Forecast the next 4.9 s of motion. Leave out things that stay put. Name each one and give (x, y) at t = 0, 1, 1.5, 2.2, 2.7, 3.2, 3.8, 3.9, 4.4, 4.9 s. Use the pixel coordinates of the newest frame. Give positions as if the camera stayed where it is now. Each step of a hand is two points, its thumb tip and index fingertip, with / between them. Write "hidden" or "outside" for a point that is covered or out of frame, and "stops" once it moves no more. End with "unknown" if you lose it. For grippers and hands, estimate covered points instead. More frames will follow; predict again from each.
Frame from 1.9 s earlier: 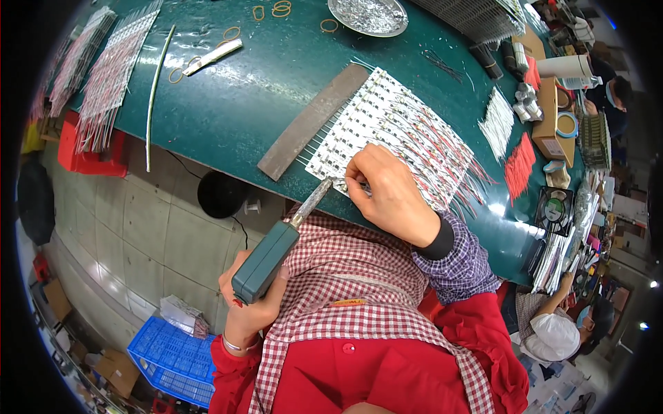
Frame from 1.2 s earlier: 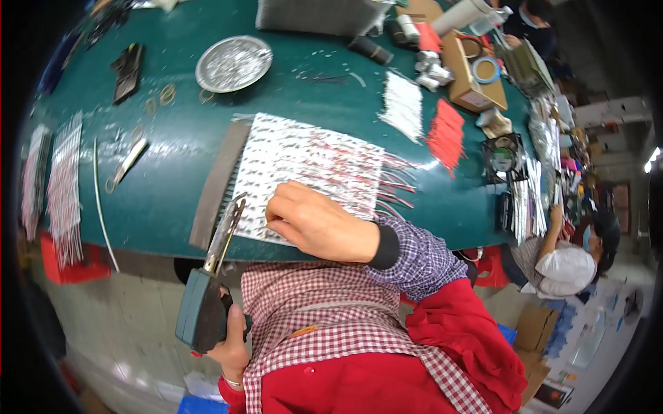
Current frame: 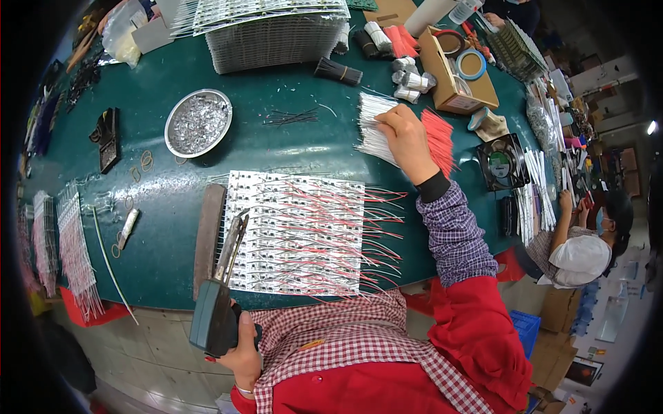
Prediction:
dark green soldering gun: (214, 298) (212, 291) (219, 288) (209, 261) (220, 246) (225, 242) (215, 258) (217, 259) (227, 257) (219, 266)
small bunch of white wires: hidden (388, 118) (329, 111) (270, 180) (268, 184) (267, 186) (266, 190) (266, 192) stops
left hand: (242, 312)/(223, 299) (237, 306)/(220, 293) (241, 308)/(222, 291) (230, 287)/(218, 277) (236, 271)/(225, 265) (234, 268)/(226, 261) (233, 281)/(221, 273) (233, 282)/(223, 273) (238, 282)/(229, 273) (234, 288)/(222, 278)
right hand: (382, 125)/(380, 118) (399, 128)/(387, 117) (340, 146)/(340, 142) (282, 180)/(269, 174) (287, 189)/(270, 178) (287, 191)/(269, 178) (286, 196)/(269, 181) (286, 198)/(269, 184) stops

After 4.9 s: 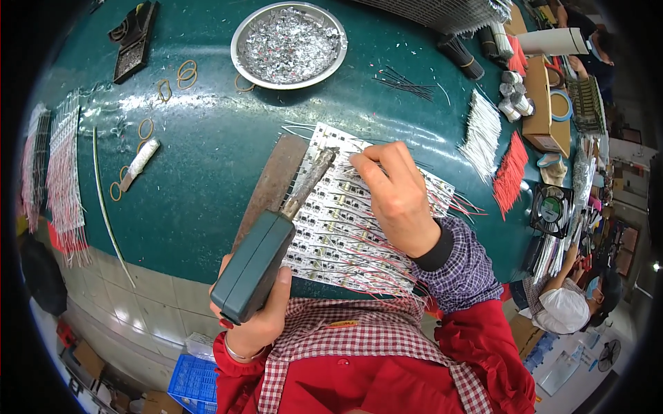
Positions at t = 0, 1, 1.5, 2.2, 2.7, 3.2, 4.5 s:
dark green soldering gun: (265, 240) (274, 246) (256, 253) (270, 244) (256, 248) (248, 256) (267, 259)
small bunch of white wires: (351, 165) (344, 177) (344, 176) (343, 177) (345, 175) (343, 187) (340, 188)
left hand: (282, 271)/(268, 257) (283, 277)/(274, 264) (274, 283)/(259, 269) (282, 275)/(275, 268) (277, 280)/(265, 268) (271, 285)/(255, 272) (278, 288)/(270, 277)
right hand: (370, 181)/(358, 158) (366, 193)/(352, 171) (363, 194)/(352, 174) (363, 191)/(351, 172) (363, 192)/(352, 173) (363, 200)/(352, 183) (365, 201)/(347, 185)

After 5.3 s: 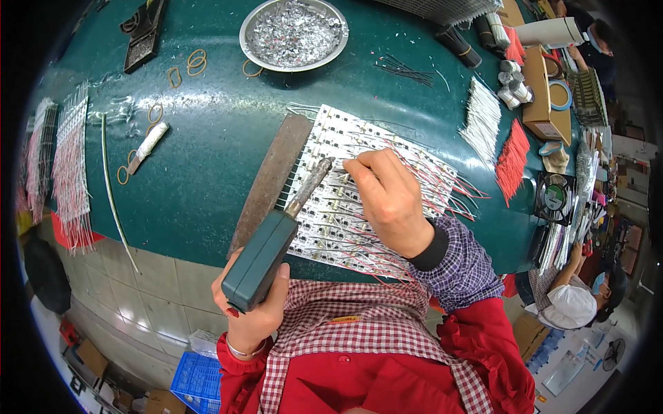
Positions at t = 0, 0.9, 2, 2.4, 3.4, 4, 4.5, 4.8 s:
dark green soldering gun: (269, 239) (264, 244) (268, 253) (268, 252) (265, 265) (255, 272) (258, 276) (263, 277)
small bunch of white wires: (344, 169) (346, 167) (340, 182) (339, 181) (337, 192) (337, 192) (333, 203) (332, 205)
left hand: (281, 268)/(272, 257) (278, 273)/(265, 257) (279, 280)/(270, 267) (278, 281)/(270, 267) (276, 292)/(268, 277) (271, 296)/(259, 281) (271, 302)/(261, 286) (273, 301)/(266, 287)
right hand: (364, 180)/(352, 163) (363, 182)/(353, 162) (369, 196)/(346, 177) (361, 197)/(348, 177) (359, 209)/(347, 187) (359, 209)/(346, 189) (358, 218)/(339, 201) (358, 218)/(337, 202)

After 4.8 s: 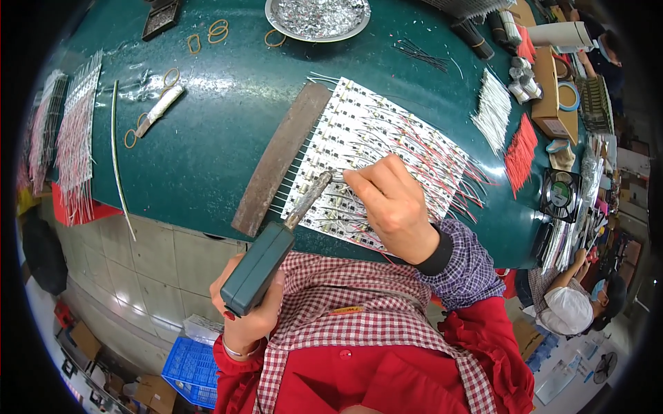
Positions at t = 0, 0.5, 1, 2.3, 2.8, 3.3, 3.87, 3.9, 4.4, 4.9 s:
dark green soldering gun: (267, 249) (253, 258) (252, 263) (254, 267) (260, 270) (259, 272) (254, 279) (255, 280) (263, 281) (253, 284)
small bunch of white wires: (344, 177) (344, 177) (339, 188) (339, 193) (334, 201) (334, 200) (331, 209) stops
left hand: (276, 276)/(269, 260) (271, 281)/(258, 265) (267, 286)/(254, 269) (269, 292)/(258, 276) (271, 294)/(262, 280) (270, 296)/(262, 283) (266, 300)/(257, 286) (266, 300)/(257, 287) (271, 303)/(263, 290) (267, 306)/(257, 292)
right hand: (369, 193)/(350, 173) (365, 193)/(353, 173) (355, 195)/(347, 189) (358, 198)/(349, 191) (351, 207)/(343, 199) (351, 205)/(340, 198) (353, 214)/(341, 207) stops

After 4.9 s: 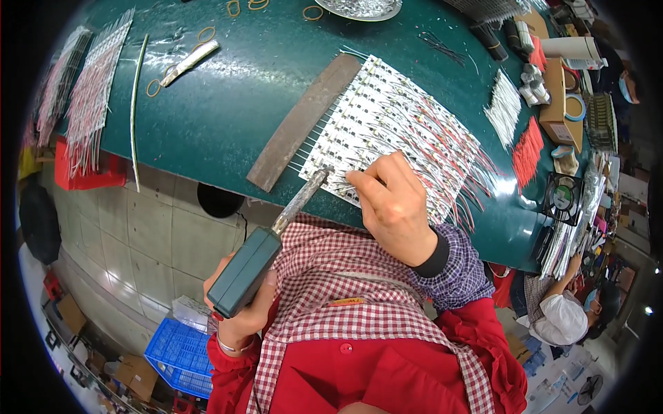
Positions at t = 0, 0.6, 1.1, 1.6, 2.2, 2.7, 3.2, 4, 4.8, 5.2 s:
dark green soldering gun: (255, 253) (259, 257) (259, 258) hidden (192, 201) (221, 167) (231, 160) (234, 150) (268, 129) (305, 123)
small bunch of white wires: (346, 179) (341, 188) (339, 190) (342, 187) (458, 70) hidden hidden hidden hidden hidden
small bunch of red wires: hidden hidden hidden hidden hidden hidden (522, 139) (528, 122) (400, 86) (393, 91)
left hand: (267, 277)/(258, 261) (267, 281)/(260, 267) (266, 281)/(258, 268) (96, 355)/(76, 348) (226, 238)/(203, 201) (253, 204)/(231, 170) (257, 195)/(240, 166) (267, 189)/(245, 155) (292, 172)/(273, 135) (315, 164)/(300, 142)
right hand: (364, 187)/(355, 178) (355, 194)/(349, 187) (356, 195)/(347, 187) (354, 195)/(351, 188) (459, 76)/(459, 71) (514, 119)/(518, 113) (521, 141)/(523, 140) (533, 135)/(530, 124) (418, 97)/(411, 84) (410, 107)/(403, 88)

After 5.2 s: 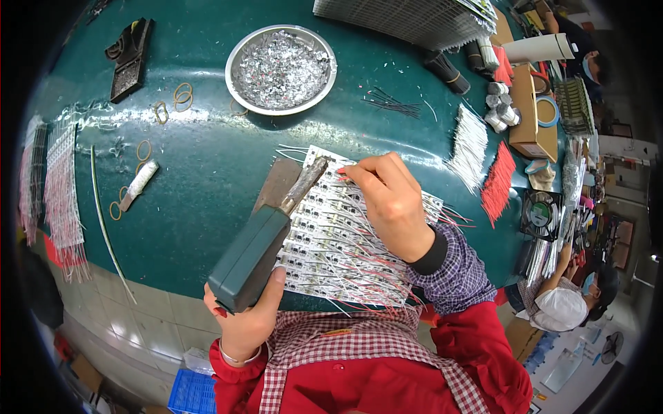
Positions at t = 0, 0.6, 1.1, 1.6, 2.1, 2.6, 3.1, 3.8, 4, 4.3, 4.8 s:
dark green soldering gun: (261, 234) (276, 234) (279, 235) (262, 244) (264, 252) (271, 250) (263, 255) (264, 266) (267, 266) (269, 265) (260, 272)
small bunch of red wires: (343, 172) (341, 174) (342, 175) (342, 175) (340, 185) (338, 184) (339, 184) (336, 196) stops
left hand: (280, 273)/(261, 254) (286, 269)/(276, 259) (286, 269)/(278, 259) (279, 276)/(266, 262) (278, 283)/(267, 269) (280, 282)/(272, 271) (277, 285)/(267, 271) (274, 294)/(267, 280) (275, 295)/(268, 281) (278, 293)/(271, 283) (275, 300)/(266, 289)
right hand: (364, 183)/(353, 169) (367, 186)/(350, 170) (365, 186)/(351, 171) (365, 188)/(350, 171) (361, 197)/(348, 184) (358, 199)/(348, 182) (356, 202)/(349, 183) (361, 208)/(344, 194) (359, 208)/(343, 195) (355, 208)/(341, 195) (354, 212)/(345, 194)

